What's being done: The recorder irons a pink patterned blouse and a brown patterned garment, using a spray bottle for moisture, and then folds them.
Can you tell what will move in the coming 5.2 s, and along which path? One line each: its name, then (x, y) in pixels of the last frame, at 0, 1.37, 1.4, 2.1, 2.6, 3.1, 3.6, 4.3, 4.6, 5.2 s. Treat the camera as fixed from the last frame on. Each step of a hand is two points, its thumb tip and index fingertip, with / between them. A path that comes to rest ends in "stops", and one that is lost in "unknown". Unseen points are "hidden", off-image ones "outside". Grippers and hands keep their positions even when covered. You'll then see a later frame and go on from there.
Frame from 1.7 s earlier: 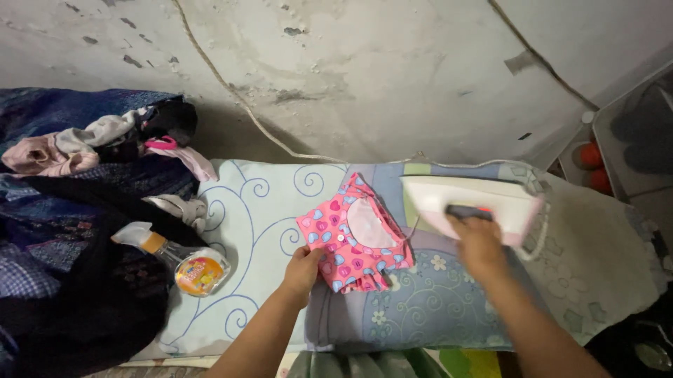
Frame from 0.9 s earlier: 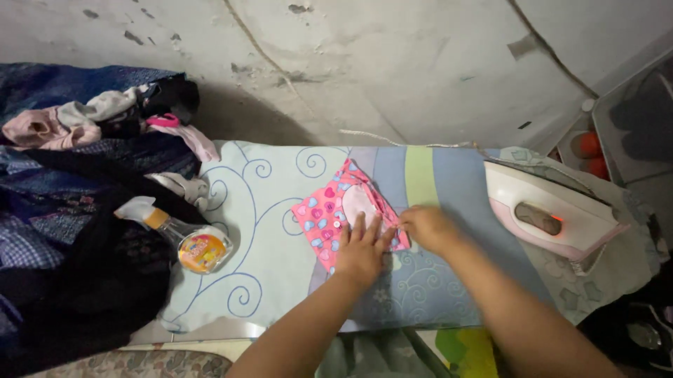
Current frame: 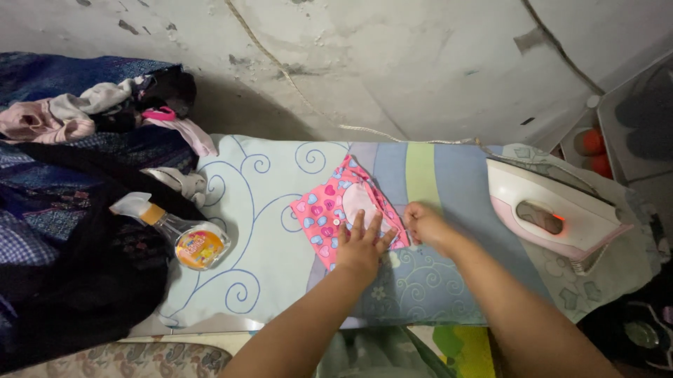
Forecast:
pink heart-patterned blouse: (343, 210) (345, 206) (346, 205) (351, 218) (348, 227) (92, 234) outside outside outside outside
left hand: (377, 256)/(395, 230) (377, 252)/(396, 225) (377, 253)/(396, 225) (319, 236)/(293, 218) (321, 224)/(324, 223) outside/(7, 233) outside outside outside outside
right hand: (407, 223)/(408, 224) (483, 207)/(481, 208) (479, 206)/(477, 205) (435, 105)/(442, 72) (361, 218)/(359, 214) (113, 207)/(100, 157) outside outside outside outside

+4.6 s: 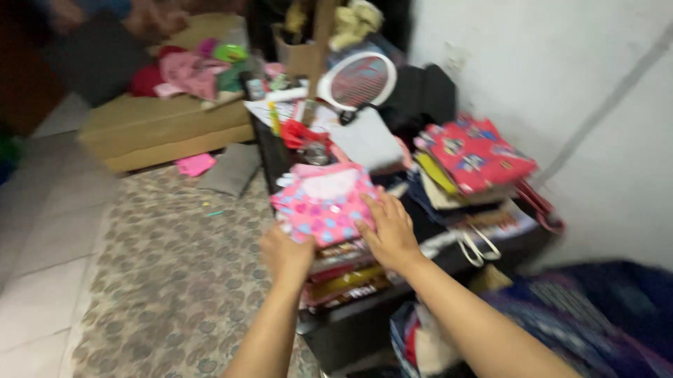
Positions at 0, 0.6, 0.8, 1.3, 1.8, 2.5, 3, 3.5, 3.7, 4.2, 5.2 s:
pink heart-patterned blouse: (326, 204) (298, 195) stops
blue patterned wrapping cloth: (568, 320) (568, 320) outside outside outside outside (665, 370) (646, 359) (640, 354) outside outside
cream dotted garment: hidden hidden hidden hidden hidden (558, 324) (529, 330) (507, 307) (520, 332) hidden hidden
left hand: (310, 238)/(279, 222) outside outside outside (531, 335)/(562, 316) (537, 345)/(539, 322) (512, 288)/(524, 266) (510, 290)/(520, 272) (510, 306)/(526, 280) outside/(563, 359) unknown
right hand: (358, 225)/(365, 195) outside outside outside outside/(590, 346) (586, 355)/(590, 319) outside/(580, 369) (528, 339)/(551, 346) (542, 300)/(531, 284) outside/(605, 360) unknown

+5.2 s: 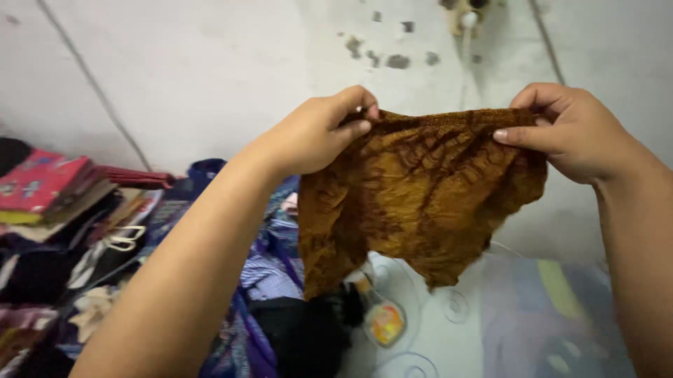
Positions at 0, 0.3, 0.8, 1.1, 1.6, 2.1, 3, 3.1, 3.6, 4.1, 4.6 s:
brown patterned shorts: (415, 189) (528, 231) (614, 266) (597, 271) (514, 321) (494, 312) (505, 296) (505, 296) (491, 331) (491, 327) (486, 328)
clear spray bottle with orange label: (383, 317) (383, 317) (383, 317) (383, 317) (383, 317) (383, 317) (385, 314) (396, 307) outside outside (599, 315)
left hand: (368, 122)/(375, 114) (473, 160)/(479, 132) (551, 187)/(553, 186) (510, 219)/(519, 215) (462, 297)/(437, 283) (422, 258)/(420, 252) (400, 338)/(396, 324) (403, 345)/(401, 332) (407, 340)/(403, 333) (399, 332)/(390, 326) (402, 341)/(393, 333)
right hand: (503, 133)/(509, 126) (618, 186)/(609, 172) outside (634, 331)/(623, 302) (540, 323)/(544, 305) (563, 288)/(568, 280) (369, 285)/(362, 271) (383, 278)/(369, 261) (569, 360)/(552, 348) (619, 375)/(608, 372) (570, 276)/(551, 269)

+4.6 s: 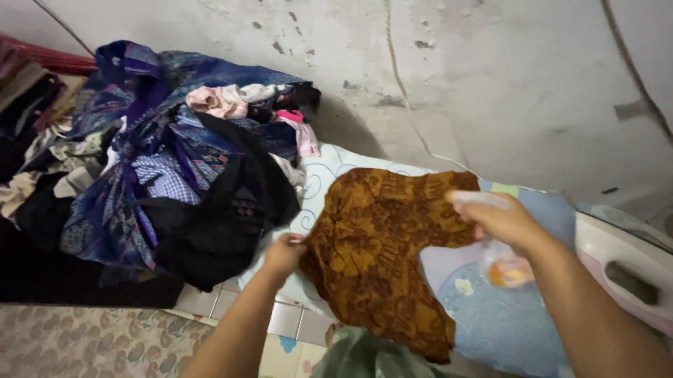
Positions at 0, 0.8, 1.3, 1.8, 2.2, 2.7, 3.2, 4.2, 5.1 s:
white and pink iron: (629, 273) (629, 273) (629, 273) (629, 273) (629, 273) (629, 273) (631, 277) (467, 231) (514, 251)
brown patterned shorts: (379, 247) (365, 224) (381, 211) (392, 217) (393, 220) (414, 217) (402, 231) (382, 229) (392, 217)
clear spray bottle with orange label: (501, 250) (288, 181) stops
left hand: (305, 247)/(303, 238) (315, 228)/(307, 227) (402, 246)/(419, 239) (394, 255)/(407, 246) (395, 259)/(405, 254) (401, 281)/(414, 267) (335, 220)/(310, 207) (310, 208)/(304, 212) (389, 271)/(387, 259)
right hand: (466, 207)/(454, 198) (372, 174)/(381, 165) (463, 224)/(466, 224) (453, 220)/(466, 195) (484, 239)/(482, 229) (510, 261)/(509, 257) (601, 288)/(607, 269) (478, 208)/(482, 203) (536, 238)/(527, 231)

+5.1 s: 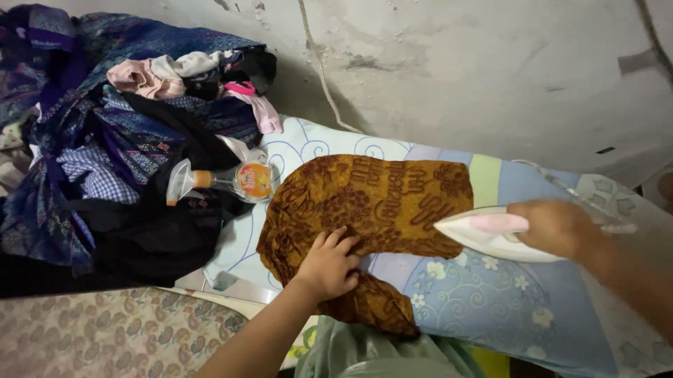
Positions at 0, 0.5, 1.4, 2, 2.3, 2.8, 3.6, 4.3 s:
white and pink iron: (500, 234) (435, 222) (415, 247) (428, 219) (412, 192) (358, 185) (336, 168) (313, 161)
brown patterned shorts: (352, 226) (353, 236) (357, 229) (362, 221) (355, 221) (358, 243) (353, 237) (349, 232)
left hand: (355, 279)/(354, 263) (302, 223)/(282, 208) (290, 215)/(287, 202) (332, 166)/(334, 145) (321, 158)/(316, 150) (293, 229)/(282, 224) (286, 235)/(276, 229) (274, 220)/(278, 220)
right hand: (519, 236)/(509, 226) (444, 217)/(442, 204) (426, 259)/(416, 241) (439, 232)/(434, 218) (418, 201)/(418, 191) (370, 186)/(370, 176) (362, 165)/(363, 152) (345, 160)/(341, 149)

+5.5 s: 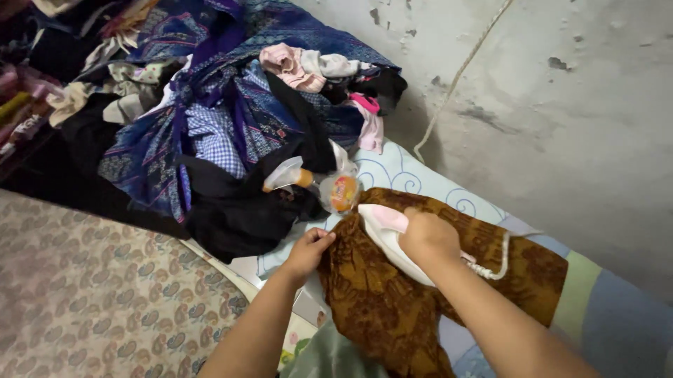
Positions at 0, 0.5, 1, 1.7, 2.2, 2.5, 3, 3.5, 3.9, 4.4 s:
white and pink iron: (405, 242) (442, 293) (422, 271) (541, 323) outside outside stops
brown patterned shorts: (410, 289) (411, 266) (416, 271) (410, 275) (487, 293) (572, 249) (639, 144) (449, 290) (475, 297) (463, 293)
left hand: (334, 235)/(331, 240) (332, 234)/(329, 239) (334, 234)/(332, 239) (343, 237)/(337, 233) (443, 220)/(459, 238) (559, 174)/(586, 197) outside/(672, 42) (376, 283)/(370, 261) (491, 293)/(511, 287) (513, 301)/(516, 289)
right hand: (411, 231)/(408, 221) (457, 300)/(454, 278) (435, 266)/(427, 249) (541, 323)/(549, 316) (590, 357)/(621, 348) (447, 329)/(463, 314) outside outside/(488, 375) (543, 360)/(573, 356) (536, 369)/(551, 373)

